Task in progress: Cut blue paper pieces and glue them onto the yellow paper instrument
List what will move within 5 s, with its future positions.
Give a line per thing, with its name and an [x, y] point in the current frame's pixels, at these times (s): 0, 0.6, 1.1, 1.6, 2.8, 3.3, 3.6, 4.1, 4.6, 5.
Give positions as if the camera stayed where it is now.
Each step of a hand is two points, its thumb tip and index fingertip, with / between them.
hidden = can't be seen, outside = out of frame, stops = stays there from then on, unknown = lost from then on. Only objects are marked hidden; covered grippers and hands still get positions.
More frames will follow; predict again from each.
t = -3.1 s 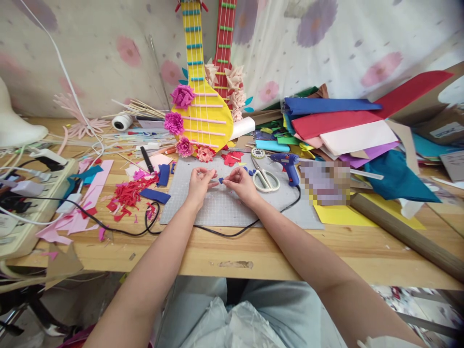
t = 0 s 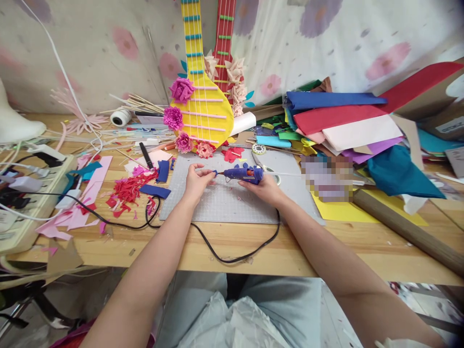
small blue paper piece: [215, 172] [216, 173] [217, 174] [215, 174] [216, 173] [219, 176] [220, 178] [222, 179] stops
blue hot glue gun: [245, 174] [246, 174] [246, 173] [245, 176] [286, 159] stops
left hand: [216, 173]/[203, 167] [216, 174]/[203, 167] [218, 175]/[206, 167] [216, 173]/[204, 167] [216, 174]/[209, 170] [217, 176]/[212, 172] [219, 178]/[212, 173] [221, 180]/[213, 172] [222, 182]/[215, 174] [225, 182]/[220, 171]
right hand: [239, 183]/[236, 176] [239, 182]/[236, 176] [239, 182]/[238, 177] [239, 184]/[236, 177] [274, 175]/[281, 181] [220, 179]/[229, 171] [221, 181]/[230, 173] stops

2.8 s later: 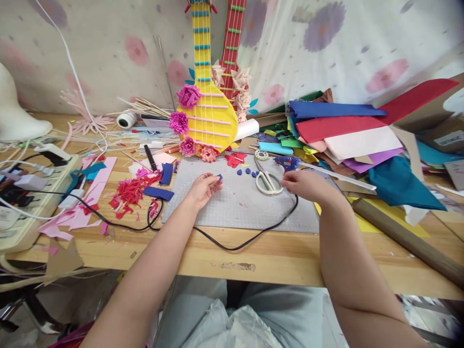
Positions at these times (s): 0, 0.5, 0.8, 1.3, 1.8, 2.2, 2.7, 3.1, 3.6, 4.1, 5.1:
small blue paper piece: [220, 177] [223, 180] [224, 182] [225, 184] [226, 185] [227, 185] [228, 183] [227, 185] [228, 184] [222, 180] [226, 184]
left hand: [219, 178]/[212, 175] [221, 180]/[215, 177] [223, 183]/[216, 177] [224, 185]/[217, 177] [226, 186]/[218, 178] [229, 187]/[224, 175] [230, 184]/[219, 176] [229, 184]/[217, 177] [227, 182]/[217, 176] [221, 180]/[213, 176] [225, 182]/[217, 178]
right hand: [277, 182]/[284, 188] [224, 184]/[232, 176] [225, 185]/[234, 178] [225, 187]/[234, 179] [226, 187]/[235, 180] [228, 186]/[237, 179] [229, 184]/[238, 177] [229, 182]/[238, 176] [229, 179]/[239, 176] [244, 172]/[242, 172] [230, 183]/[228, 185]

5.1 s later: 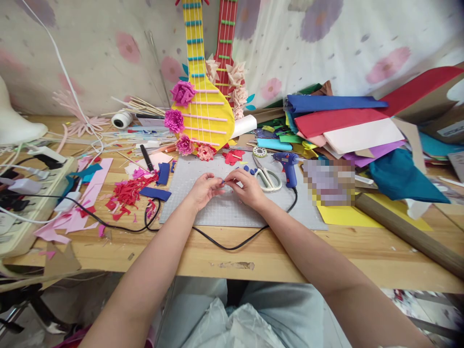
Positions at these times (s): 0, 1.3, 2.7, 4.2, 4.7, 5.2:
left hand: [222, 181]/[214, 176] [227, 178]/[213, 174] [229, 174]/[217, 174] [230, 181]/[220, 175] [227, 179]/[216, 175] [222, 178]/[213, 173]
right hand: [228, 182]/[225, 183] [227, 177]/[234, 174] [227, 182]/[234, 177] [227, 177]/[238, 177] [226, 175]/[236, 176] [228, 174]/[232, 173]

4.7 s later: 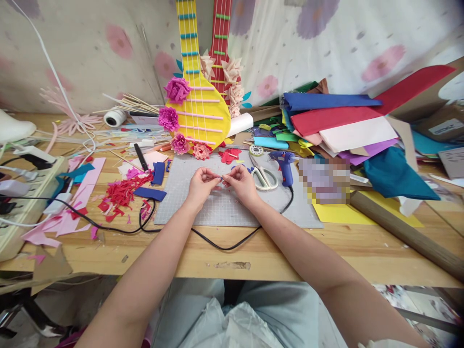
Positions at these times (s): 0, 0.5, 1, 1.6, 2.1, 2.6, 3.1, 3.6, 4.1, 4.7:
small blue paper piece: [222, 179] [219, 178] [222, 178] [213, 173] [211, 172] [208, 172] [212, 173] stops
white-handled scissors: [263, 176] [263, 176] [263, 176] [263, 176] [261, 172] [233, 183] [234, 184] stops
left hand: [223, 178]/[211, 175] [218, 178]/[209, 172] [221, 177]/[213, 172] [214, 172]/[206, 170] [211, 172]/[204, 168] [206, 171]/[200, 168] [210, 173]/[203, 168] stops
right hand: [222, 175]/[232, 175] [224, 173]/[228, 172] [222, 176]/[226, 175] [259, 168]/[262, 171] [261, 176]/[266, 179] [229, 192]/[239, 186] [227, 193]/[239, 188] [227, 193]/[240, 189] [228, 191]/[240, 190] [231, 190]/[241, 188]

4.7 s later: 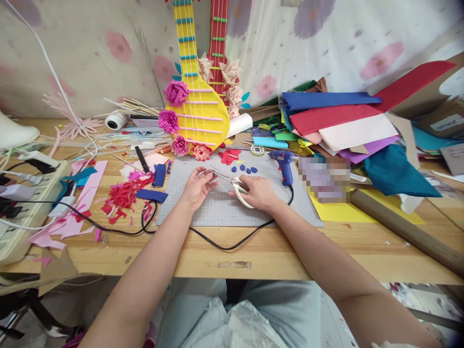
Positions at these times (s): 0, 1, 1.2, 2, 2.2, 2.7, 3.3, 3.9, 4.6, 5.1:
small blue paper piece: [215, 175] [218, 178] [219, 178] [219, 179] [218, 178] [218, 177] [196, 166] [174, 149] hidden hidden
white-handled scissors: [237, 185] [262, 178] stops
yellow paper instrument with flowers: [198, 107] [198, 107] [198, 107] [198, 107] [198, 107] [198, 107] [198, 107] [196, 107] [197, 174] [200, 174]
left hand: [213, 174]/[205, 169] [218, 177]/[210, 172] [218, 177]/[211, 172] [218, 179]/[212, 173] [217, 176]/[213, 173] [216, 178]/[208, 173] [195, 168]/[188, 166] [173, 152]/[166, 149] [214, 147]/[207, 129] [226, 158]/[220, 145]
right hand: [232, 190]/[242, 188] [252, 168]/[249, 170] [228, 176]/[225, 175] [221, 179]/[221, 180] [221, 177]/[221, 179] [221, 179]/[222, 177] [241, 143]/[240, 144] [224, 128]/[225, 129] [220, 153]/[224, 159] [275, 183]/[286, 189]

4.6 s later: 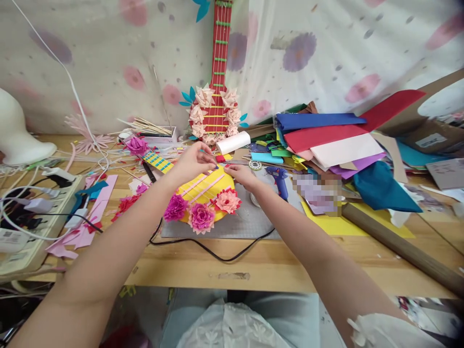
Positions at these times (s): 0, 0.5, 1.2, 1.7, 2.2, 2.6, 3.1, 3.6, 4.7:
blue hot glue gun: [279, 178] [279, 178] [277, 163] [257, 169] stops
left hand: [216, 167]/[209, 152] [226, 174]/[220, 163] [225, 172]/[220, 165] [220, 172]/[218, 167] stops
right hand: [221, 169]/[224, 174] [271, 197]/[281, 203] [268, 166]/[265, 173] [251, 174]/[255, 183] stops

